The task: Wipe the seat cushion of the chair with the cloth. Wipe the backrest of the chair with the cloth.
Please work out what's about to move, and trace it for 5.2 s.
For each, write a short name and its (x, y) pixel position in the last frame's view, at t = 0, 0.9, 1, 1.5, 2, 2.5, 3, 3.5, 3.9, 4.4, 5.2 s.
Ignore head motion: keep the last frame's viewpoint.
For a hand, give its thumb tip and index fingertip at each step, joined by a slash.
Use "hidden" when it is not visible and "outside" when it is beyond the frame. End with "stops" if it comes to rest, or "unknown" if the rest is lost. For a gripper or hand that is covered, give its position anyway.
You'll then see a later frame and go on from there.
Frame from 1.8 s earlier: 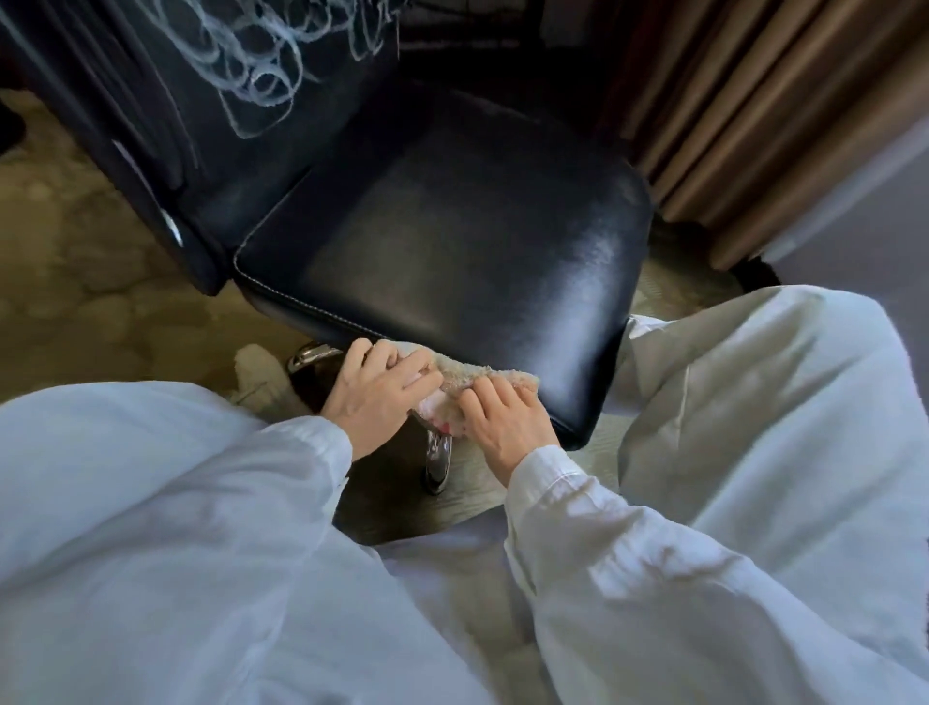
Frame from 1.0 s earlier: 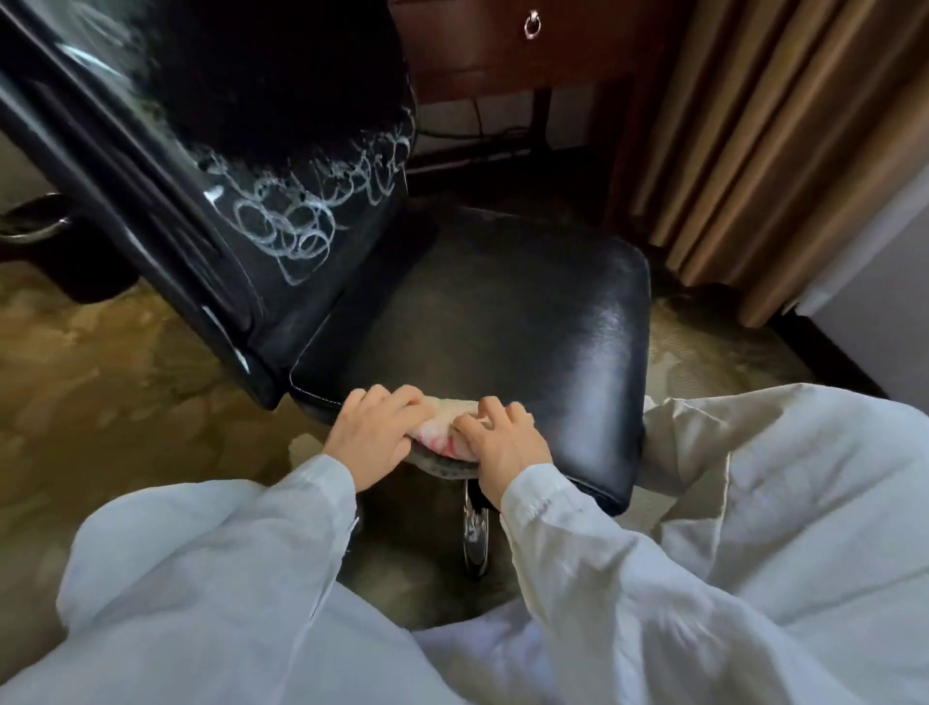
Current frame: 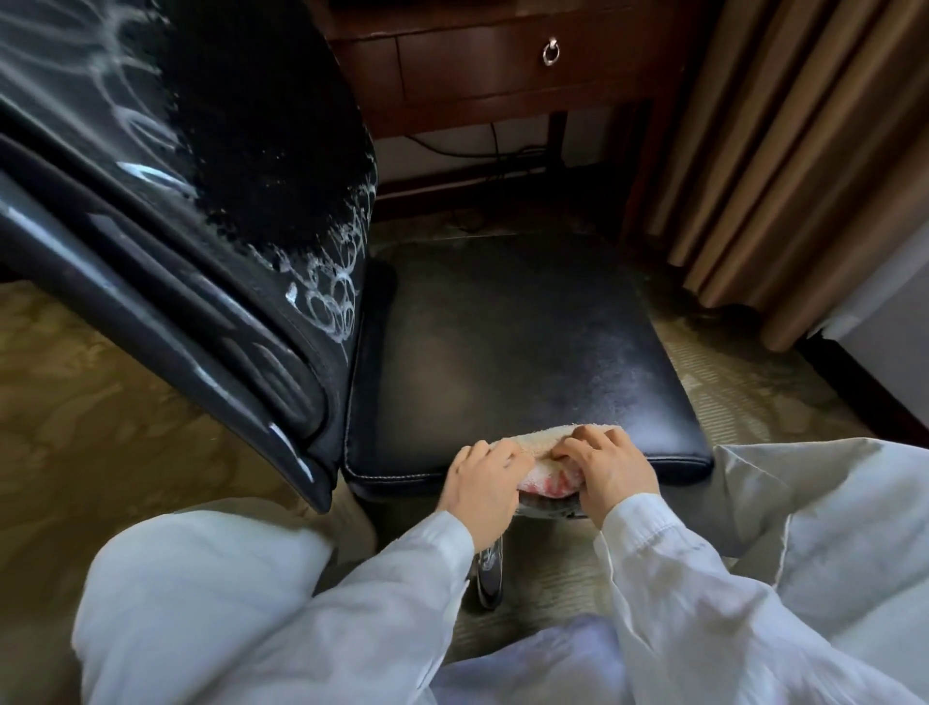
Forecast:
small pastel terry cloth: (547, 470) (518, 430) (468, 398) outside (113, 327) (276, 450) outside (169, 377) (264, 456) outside (293, 477)
black leather swivel chair: (385, 334) (326, 303) stops
left hand: (514, 476)/(530, 448) (474, 465)/(495, 423) (432, 444)/(446, 401) outside (11, 346)/(28, 300) (210, 467)/(234, 438) outside (80, 405)/(84, 352) (199, 475)/(228, 447) unknown
right hand: (569, 478)/(548, 440) (559, 463)/(532, 419) (503, 421)/(488, 379) outside (228, 345)/(125, 276) (337, 458)/(280, 428) outside (264, 398)/(173, 321) (340, 475)/(269, 423) outside (333, 493)/(299, 452)

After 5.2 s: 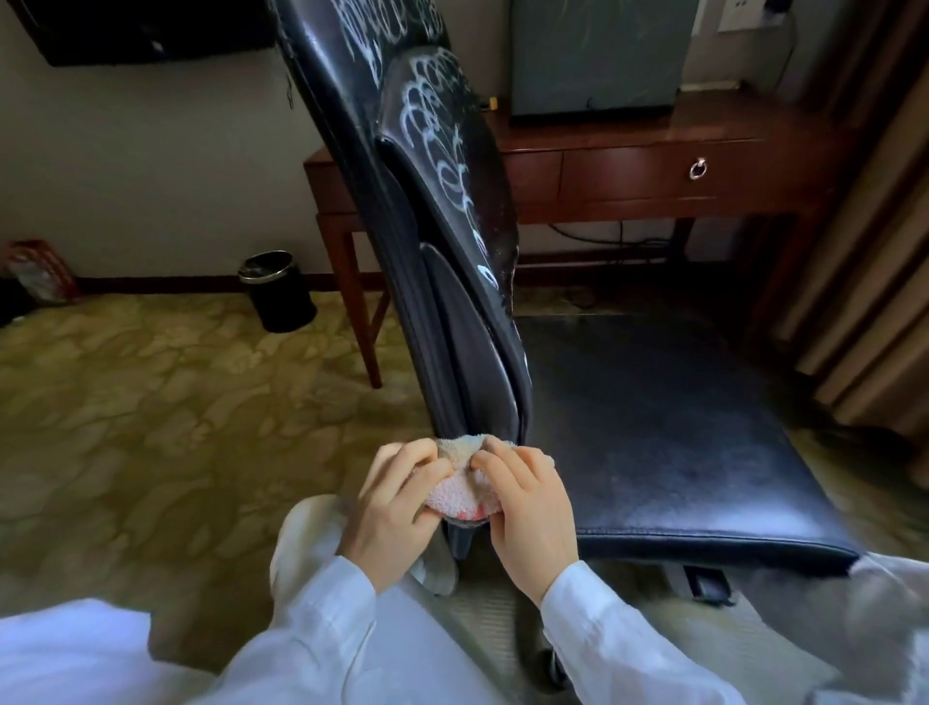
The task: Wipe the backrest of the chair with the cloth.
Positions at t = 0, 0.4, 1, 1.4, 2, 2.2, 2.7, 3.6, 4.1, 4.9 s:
small pastel terry cloth: (466, 481) (427, 307) (485, 463) (484, 460) (446, 359) (471, 443) (493, 492) (480, 501) (466, 464) (469, 554)
left hand: (429, 488)/(446, 466) (385, 314)/(391, 280) (449, 469)/(460, 451) (451, 478)/(457, 465) (410, 377)/(411, 340) (426, 450)/(443, 429) (453, 508)/(461, 505) (439, 515)/(455, 508) (413, 480)/(434, 457) (423, 561)/(451, 551)
right hand: (485, 504)/(473, 463) (496, 313)/(459, 273) (519, 477)/(499, 438) (528, 463)/(502, 441) (489, 363)/(465, 322) (512, 455)/(488, 413) (530, 494)/(504, 471) (527, 513)/(500, 483) (510, 474)/(481, 432) (498, 575)/(477, 539)

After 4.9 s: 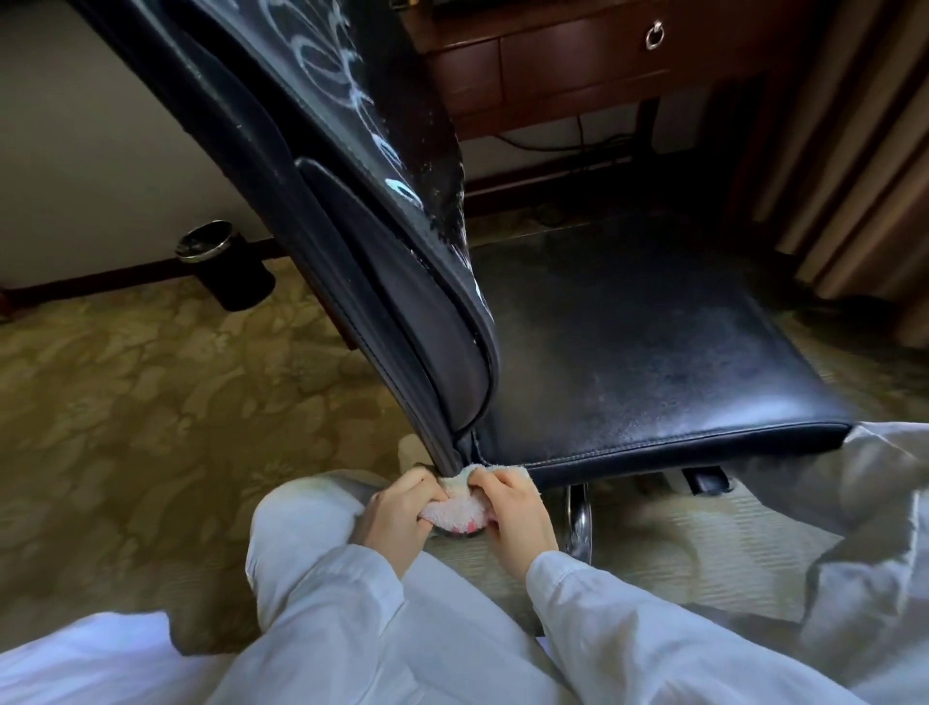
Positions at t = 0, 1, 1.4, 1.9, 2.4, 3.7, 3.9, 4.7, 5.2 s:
small pastel terry cloth: (462, 501) (439, 452) (458, 483) (365, 315) (451, 463) (427, 447) (359, 321) (442, 430) (347, 275)
left hand: (416, 518)/(442, 503) (395, 461)/(414, 444) (423, 505)/(438, 486) (315, 317)/(310, 285) (395, 479)/(420, 466) (368, 467)/(401, 456) (276, 342)/(298, 315) (395, 446)/(413, 426) (277, 311)/(297, 274)
right hand: (495, 516)/(468, 485) (480, 474)/(448, 422) (493, 502)/(462, 462) (464, 319)/(402, 258) (494, 483)/(456, 439) (483, 453)/(448, 422) (443, 346)/(394, 289) (491, 461)/(447, 409) (440, 292)/(364, 237)

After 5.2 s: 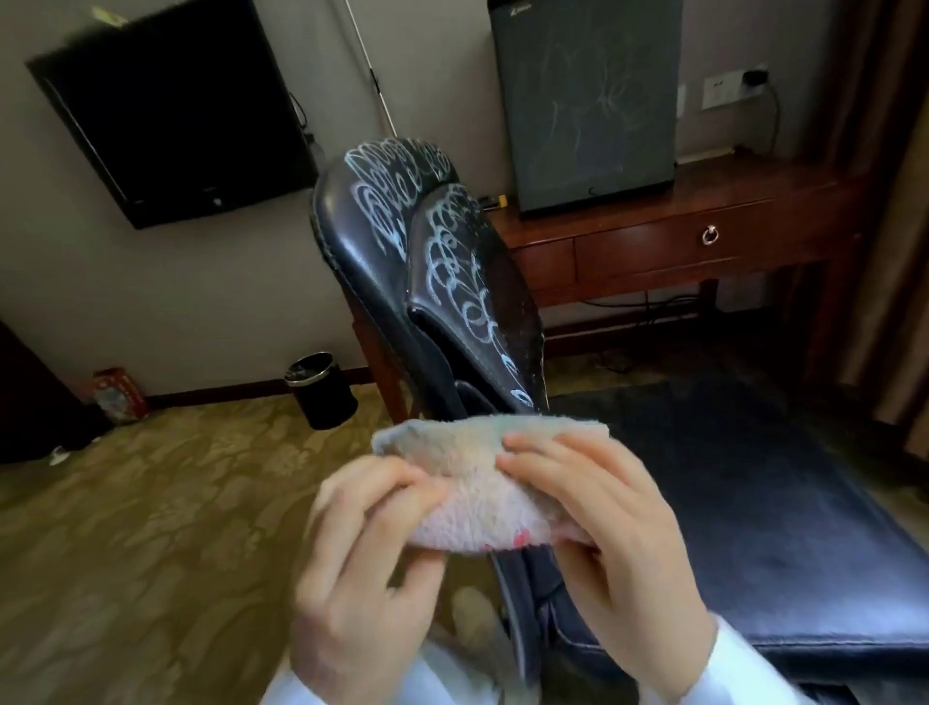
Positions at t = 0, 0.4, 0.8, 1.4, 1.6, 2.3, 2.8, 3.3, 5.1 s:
small pastel terry cloth: (482, 484) (369, 283) (482, 492) (529, 615) (538, 641) (435, 415) (526, 555) (541, 645) hidden
left hand: (426, 505)/(449, 484) (290, 284)/(299, 221) (439, 528)/(452, 494) (492, 645)/(509, 625) (504, 666)/(520, 648) (370, 431)/(382, 398) (464, 579)/(490, 554) (491, 663)/(518, 638) unknown
right hand: (551, 503)/(496, 456) (470, 314)/(400, 237) (551, 512)/(486, 468) (575, 646)/(529, 602) (575, 659)/(536, 628) (502, 435)/(465, 382) (574, 579)/(543, 524) (594, 675)/(551, 626) unknown

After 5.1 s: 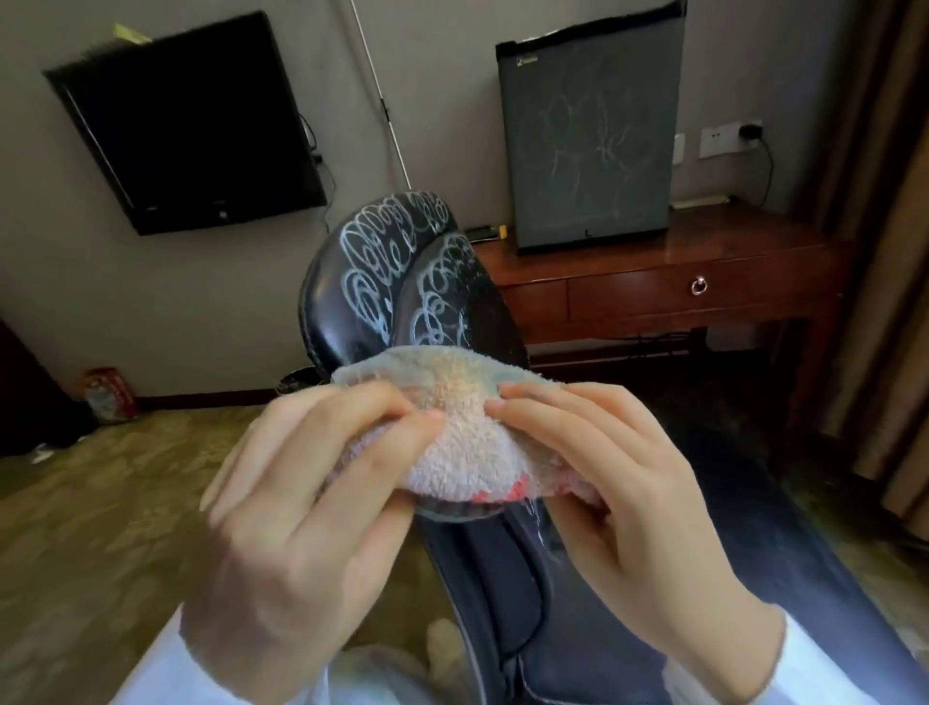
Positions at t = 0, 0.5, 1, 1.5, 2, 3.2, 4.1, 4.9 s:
small pastel terry cloth: hidden hidden hidden (381, 219) (414, 200) (465, 282) (420, 254) (442, 237)
black leather swivel chair: (501, 560) (501, 560) (501, 560) (501, 560) (501, 560) (501, 560) (456, 421) (453, 406)

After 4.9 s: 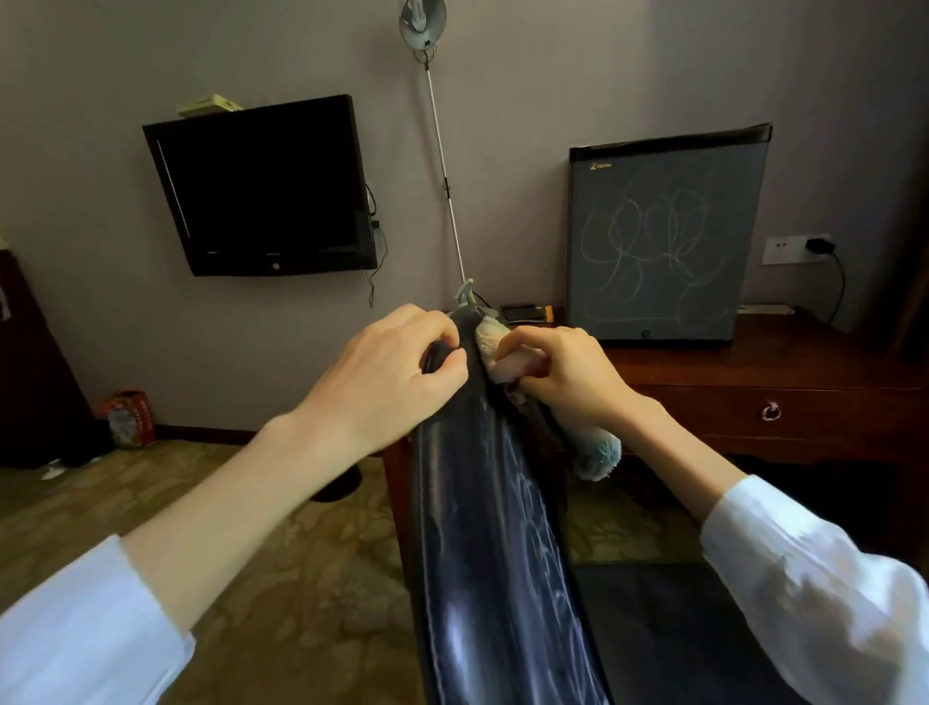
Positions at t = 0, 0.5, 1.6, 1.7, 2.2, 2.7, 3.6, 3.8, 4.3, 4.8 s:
small pastel terry cloth: (523, 375) (648, 689) (535, 366) (537, 368) (582, 608) (543, 520) (518, 340) (525, 386) (585, 620) (529, 368)
black leather swivel chair: (508, 567) (545, 659) (493, 535) (493, 546) (516, 643) (519, 629) (481, 538) (492, 550) (508, 630) (474, 528)
left hand: (463, 350)/(462, 353) (503, 412)/(495, 410) (450, 328)/(467, 330) (447, 329)/(467, 328) (449, 334)/(454, 340) (445, 320)/(449, 336) (453, 324)/(464, 322) (441, 330)/(448, 330) (439, 327)/(440, 334) (457, 328)/(461, 328)
right hand: (524, 384)/(498, 362) (619, 694)/(568, 642) (520, 330)/(513, 318) (518, 334)/(510, 319) (555, 615)/(506, 560) (512, 495)/(484, 450) (506, 313)/(482, 301) (506, 368)/(471, 346) (569, 626)/(522, 590) (517, 341)/(502, 324)

